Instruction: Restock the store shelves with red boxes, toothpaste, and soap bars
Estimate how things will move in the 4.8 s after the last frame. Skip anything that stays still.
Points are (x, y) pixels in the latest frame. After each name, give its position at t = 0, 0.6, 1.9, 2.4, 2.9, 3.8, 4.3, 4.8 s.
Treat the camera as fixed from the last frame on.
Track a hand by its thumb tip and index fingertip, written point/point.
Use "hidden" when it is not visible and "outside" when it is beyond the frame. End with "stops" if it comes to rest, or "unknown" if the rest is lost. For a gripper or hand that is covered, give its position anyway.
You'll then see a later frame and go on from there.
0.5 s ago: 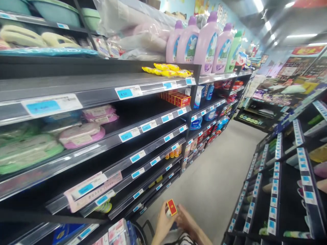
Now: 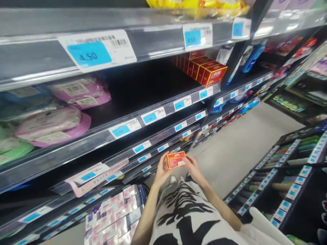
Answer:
red soap box: (176, 160) (192, 146) hidden (206, 60) hidden hidden hidden hidden
left hand: (174, 169)/(169, 152) (191, 149)/(186, 141) unknown
right hand: (183, 159)/(180, 157) (194, 149)/(194, 145) (214, 143)/(209, 148) (221, 140)/(216, 148) (219, 140)/(215, 147) (215, 141)/(211, 147) (196, 153)/(198, 155) (187, 172)/(191, 165)

